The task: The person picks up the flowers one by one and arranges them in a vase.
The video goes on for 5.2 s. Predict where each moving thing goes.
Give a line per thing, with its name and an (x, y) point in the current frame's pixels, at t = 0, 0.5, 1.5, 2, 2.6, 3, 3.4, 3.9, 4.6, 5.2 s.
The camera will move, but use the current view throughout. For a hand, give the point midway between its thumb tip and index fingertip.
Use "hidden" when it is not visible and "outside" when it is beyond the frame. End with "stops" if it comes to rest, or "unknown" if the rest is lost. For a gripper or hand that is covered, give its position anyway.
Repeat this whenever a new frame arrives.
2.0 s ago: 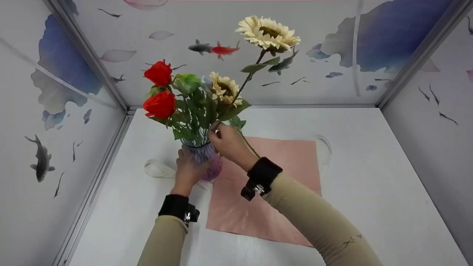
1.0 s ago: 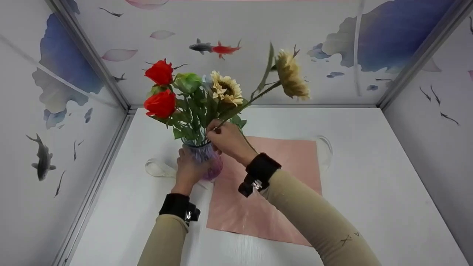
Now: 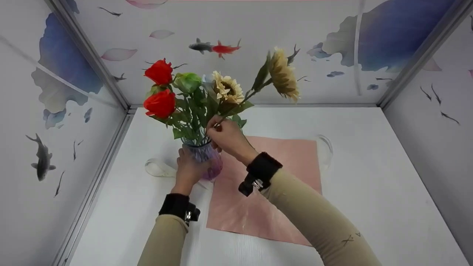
cream sunflower: (266, 83) (247, 80) (251, 118) (243, 119) (235, 91) (236, 88) (236, 91) (233, 105) (232, 121) (231, 121)
right hand: (212, 132) (215, 133) (212, 132) (212, 134) (210, 123) (214, 112) (216, 109) (218, 117) (217, 126) (219, 126)

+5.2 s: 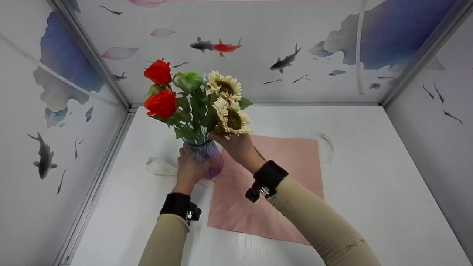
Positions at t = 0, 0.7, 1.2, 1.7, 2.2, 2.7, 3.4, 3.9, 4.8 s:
cream sunflower: (231, 120) (234, 104) (233, 100) (229, 96) (230, 96) (232, 103) stops
right hand: (219, 125) (219, 127) (219, 125) (215, 122) (216, 126) (228, 131) (258, 142) (267, 162) (268, 164)

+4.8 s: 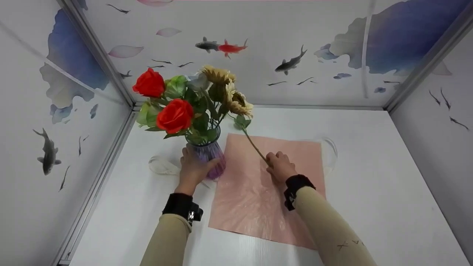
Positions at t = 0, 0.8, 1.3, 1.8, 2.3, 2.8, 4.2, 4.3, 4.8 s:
pale blue rose: (244, 129) (244, 130) (243, 129) (244, 128) (253, 118) (278, 95) (310, 101) (310, 101) (320, 100)
right hand: (270, 165) (274, 167) (274, 166) (274, 163) (271, 161) (271, 159) (272, 154) (272, 154) (276, 150)

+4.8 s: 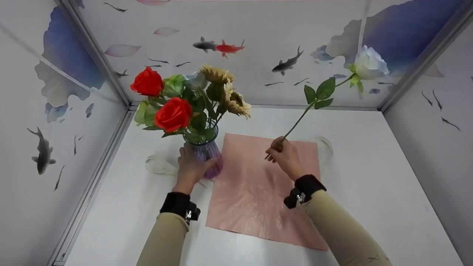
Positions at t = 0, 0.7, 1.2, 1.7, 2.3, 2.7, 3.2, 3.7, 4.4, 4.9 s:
pale blue rose: (318, 99) (326, 99) (317, 89) (309, 78) (293, 75) (275, 76) (262, 74) (259, 98) (267, 117) (266, 102)
right hand: (273, 150) (265, 143) (248, 139) (234, 134) (222, 131) (217, 132) (218, 130) (215, 132) (214, 130) (221, 120)

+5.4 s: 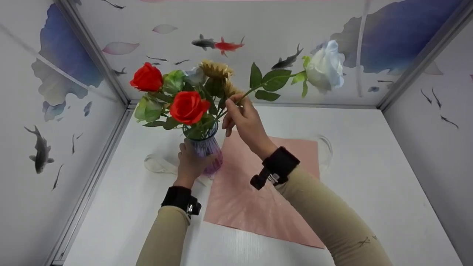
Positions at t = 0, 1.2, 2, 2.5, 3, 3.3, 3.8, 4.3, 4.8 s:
pale blue rose: (266, 83) (266, 80) (263, 84) (259, 87) (259, 97) (260, 102) (255, 107) (256, 109) (251, 115)
right hand: (231, 104) (242, 98) (244, 99) (240, 106) (233, 116) (228, 122) (224, 129) (231, 115) (233, 121)

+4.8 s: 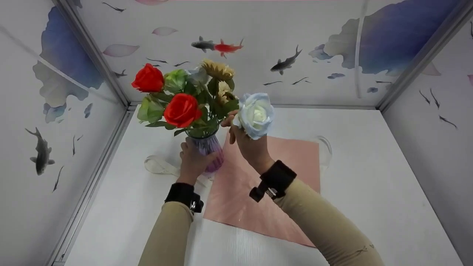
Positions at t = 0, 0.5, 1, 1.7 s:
pale blue rose: (250, 116) (234, 120) (235, 115) (235, 107)

